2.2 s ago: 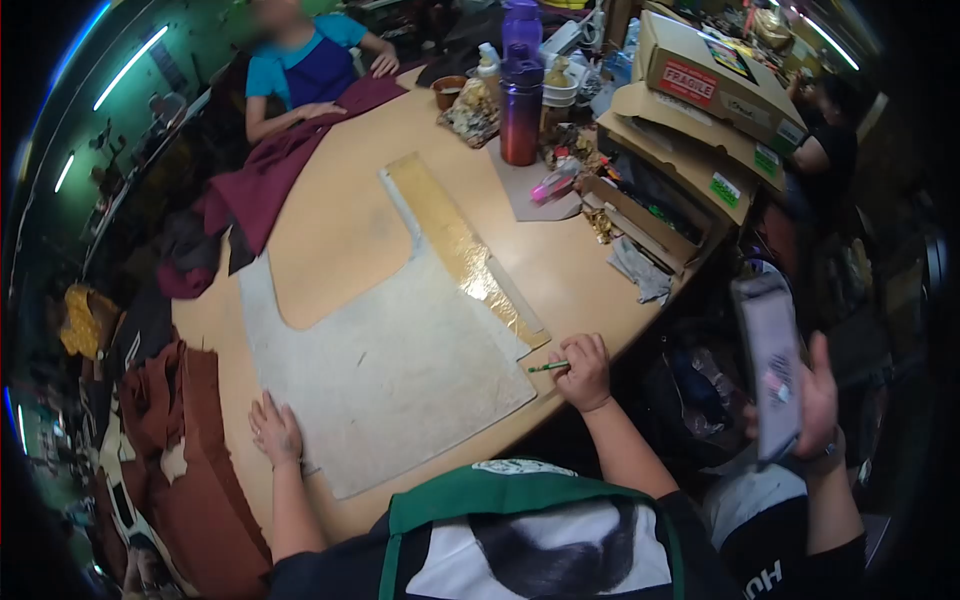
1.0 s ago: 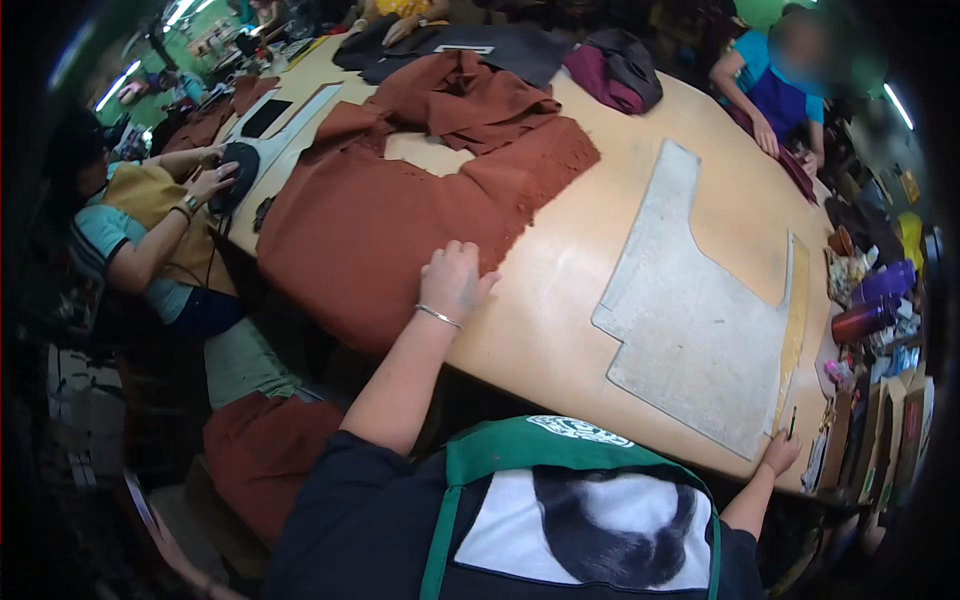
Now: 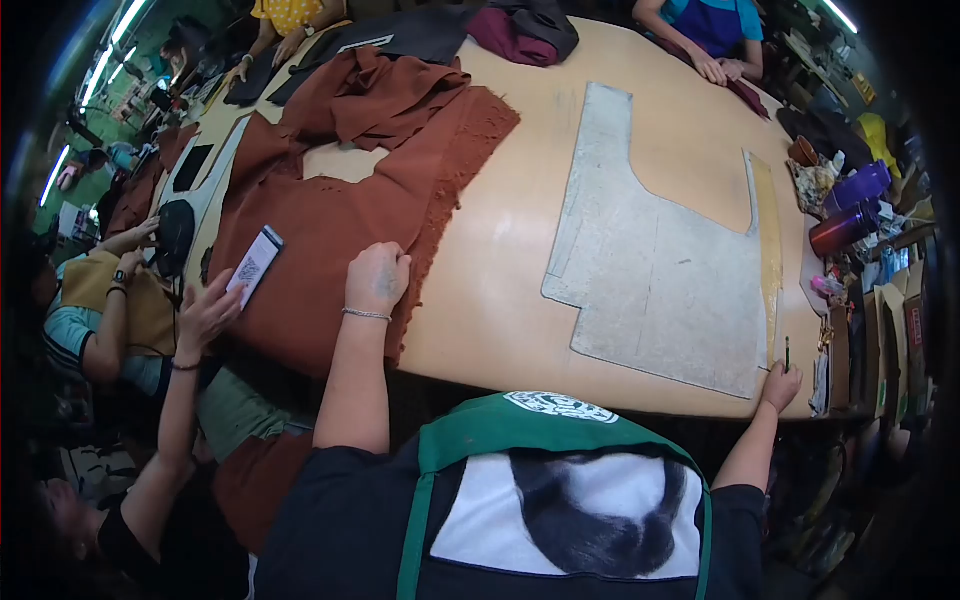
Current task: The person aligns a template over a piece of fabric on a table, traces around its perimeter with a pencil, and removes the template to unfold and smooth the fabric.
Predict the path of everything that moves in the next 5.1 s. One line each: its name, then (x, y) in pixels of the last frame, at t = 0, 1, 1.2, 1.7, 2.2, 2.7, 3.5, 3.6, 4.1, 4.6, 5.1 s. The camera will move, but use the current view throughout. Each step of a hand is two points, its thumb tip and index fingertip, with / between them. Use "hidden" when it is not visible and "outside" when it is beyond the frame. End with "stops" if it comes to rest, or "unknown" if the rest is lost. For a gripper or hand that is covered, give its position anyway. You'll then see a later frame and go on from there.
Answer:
green pencil: (787, 355) (783, 355) (782, 354) (776, 352) (790, 339) (817, 312) (827, 327) (828, 328) (834, 332) (836, 331) (841, 346)
left hand: (407, 258)/(397, 262) (414, 256)/(389, 261) (408, 250)/(384, 259) (403, 252)/(387, 257) (393, 252)/(371, 259) (381, 254)/(359, 258) (392, 252)/(365, 257) (389, 251)/(363, 256) (398, 253)/(371, 258) (401, 250)/(368, 255) (389, 249)/(362, 254)
right hand: (782, 362)/(784, 369) (781, 363)/(782, 367) (778, 362)/(780, 368) (776, 360)/(779, 365) (789, 348)/(795, 354) (807, 309)/(797, 320) (827, 315)/(818, 321) (825, 316)/(818, 322) (822, 325)/(824, 324) (828, 323)/(818, 329) (839, 338)/(833, 337)

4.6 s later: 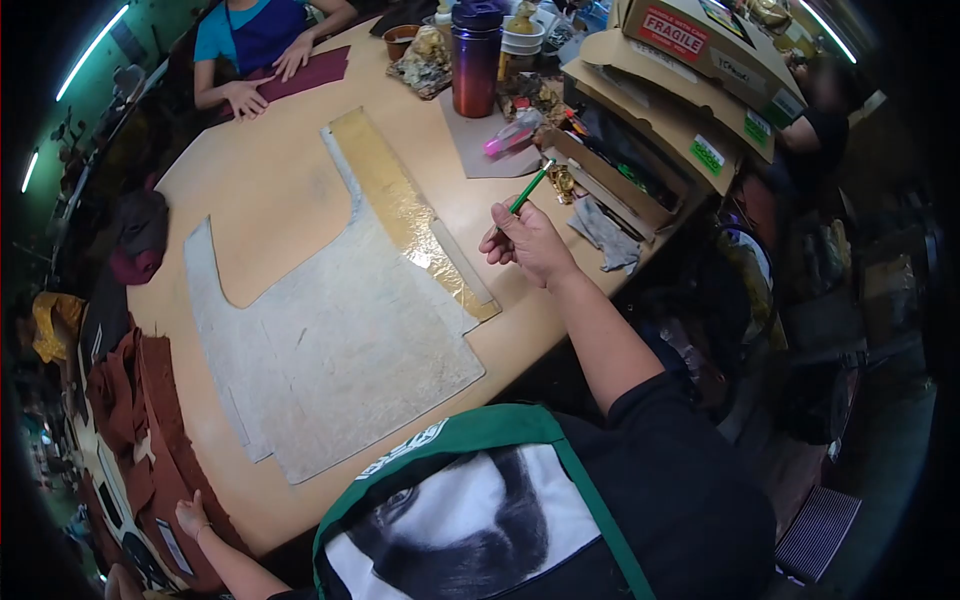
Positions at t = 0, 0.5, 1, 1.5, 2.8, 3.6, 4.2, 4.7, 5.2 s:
green pencil: (525, 193) (543, 206) (538, 211) (537, 212) (540, 228) (537, 242) (504, 234) (472, 240) (476, 253)
right hand: (494, 204)/(497, 220) (524, 206)/(521, 209) (509, 221)/(516, 210) (509, 220)/(519, 207) (505, 233)/(520, 218) (500, 238)/(505, 241) (497, 243)/(488, 237) (486, 249)/(486, 241) (474, 256)/(487, 256)

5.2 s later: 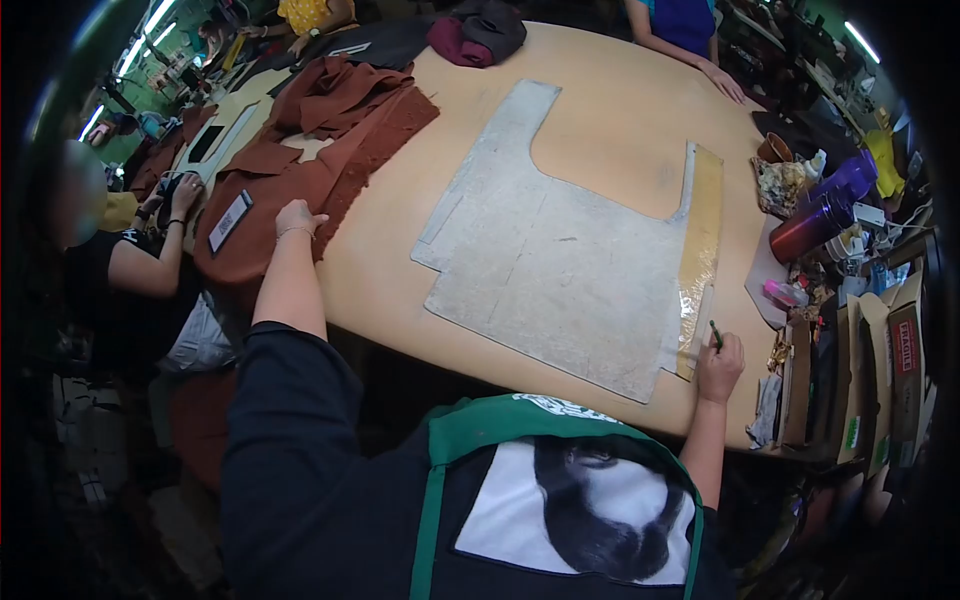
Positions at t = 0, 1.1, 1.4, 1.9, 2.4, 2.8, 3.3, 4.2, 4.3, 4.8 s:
rust-brown U-shaped fabric piece: (258, 214) (258, 214) (258, 214) (254, 212) (266, 216) (278, 218) stops
left hand: (325, 221)/(302, 214) (325, 219)/(300, 201) (324, 221)/(302, 212) (314, 174)/(302, 178) (329, 157)/(324, 159) (359, 178)/(348, 190) (457, 285)/(453, 275) (347, 213)/(343, 209) (332, 209)/(333, 205) (505, 256)/(504, 246)

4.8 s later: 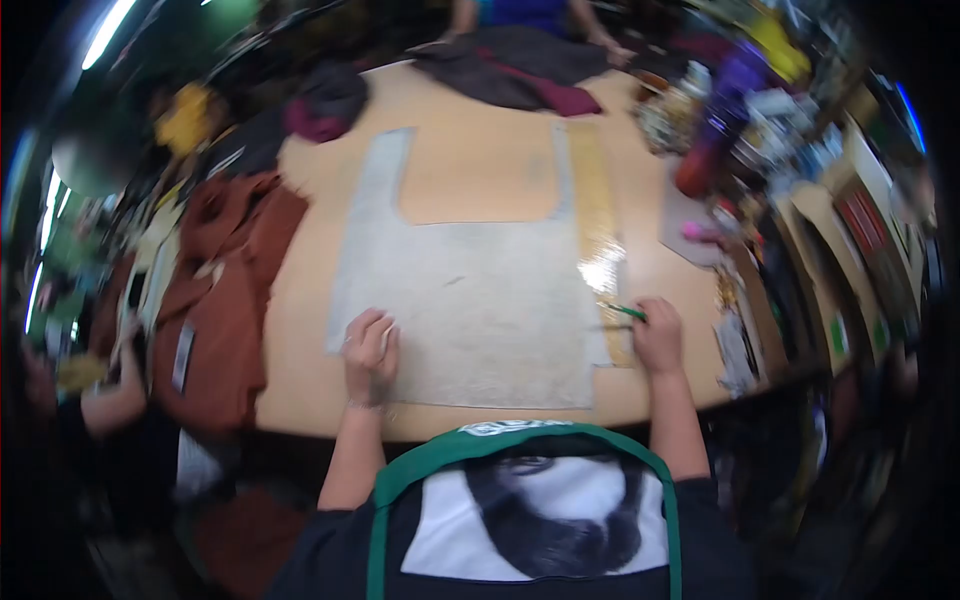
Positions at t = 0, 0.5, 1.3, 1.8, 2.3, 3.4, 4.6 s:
green pencil: (627, 312) (625, 311) (668, 288) (677, 281) (684, 273) (667, 288) hidden
left hand: (390, 330)/(385, 321) (351, 331)/(325, 315) (350, 359)/(335, 338) unknown
right hand: (641, 312)/(641, 310) (639, 316)/(642, 313) (675, 296)/(681, 293) (682, 292)/(691, 292) (697, 296)/(698, 287) (678, 297)/(675, 291) unknown

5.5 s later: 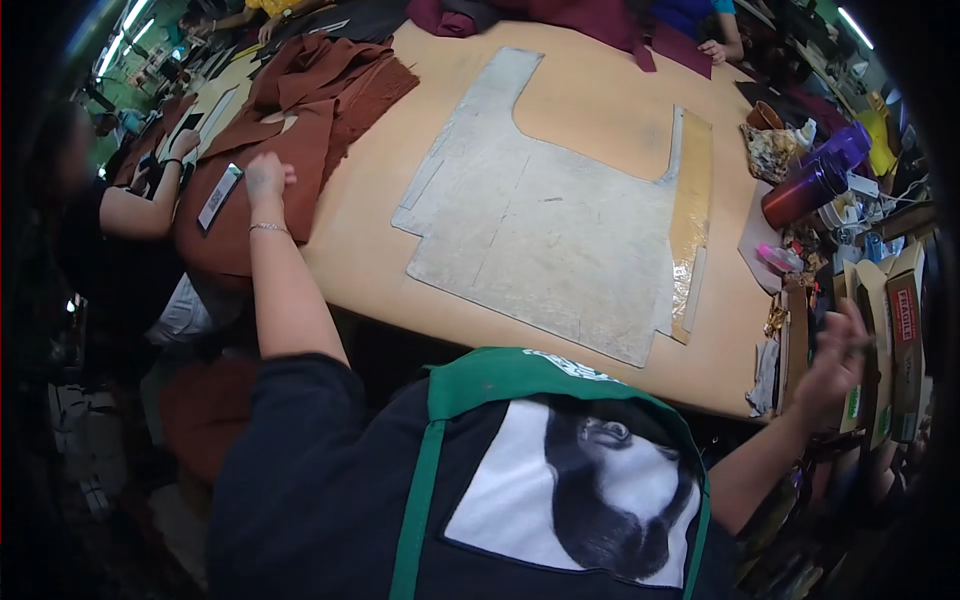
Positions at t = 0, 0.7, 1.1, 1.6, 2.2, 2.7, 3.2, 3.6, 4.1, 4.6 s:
green pencil: (855, 345) (736, 305) (732, 295) (328, 211) (290, 193) (532, 89) (608, 198) (700, 218) (711, 253) (708, 234)
rust-brown U-shaped fabric piece: (247, 195) (247, 195) (247, 195) (247, 195) (295, 156) (441, 89) (466, 157) (525, 178) (592, 189) (647, 191)
left hand: (270, 154)/(283, 158) (330, 174)/(321, 160) (268, 172)/(259, 157) (254, 157)/(237, 122) (322, 112)/(312, 74) unknown
right hand: (845, 320)/(842, 309) (737, 317)/(741, 316) (731, 308)/(735, 309) (328, 228)/(329, 228) (295, 215)/(289, 213) (503, 91)/(494, 84) (597, 211)/(612, 207) (670, 220)/(680, 220) (681, 255)/(693, 254) (683, 234)/(692, 244)

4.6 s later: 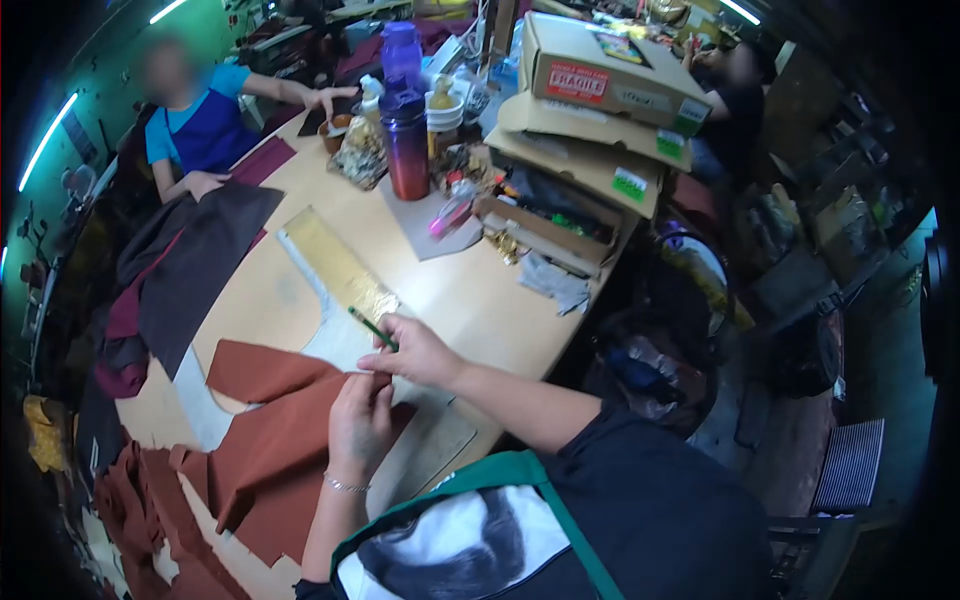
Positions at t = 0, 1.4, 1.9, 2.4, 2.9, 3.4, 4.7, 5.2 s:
green pencil: (374, 328) (386, 364) (412, 333) (421, 371) (423, 390) (481, 306) (477, 371) hidden
rust-brown U-shaped fabric piece: (293, 442) (300, 430) (295, 457) (285, 464) (296, 463) (344, 443) (329, 502) (309, 534)
left hand: (387, 391)/(384, 385) (368, 398)/(351, 411) (430, 400)/(413, 409) (368, 378)/(383, 400) (383, 387)/(384, 405) (380, 517)/(345, 503) (300, 562)/(286, 550) (171, 552)/(168, 528)
right hand: (361, 361)/(377, 349) (371, 392)/(364, 385) (400, 368)/(402, 365) (410, 406)/(411, 403) (415, 410)/(418, 404) (464, 315)/(462, 322) (470, 389)/(478, 381) (336, 313)/(340, 310)

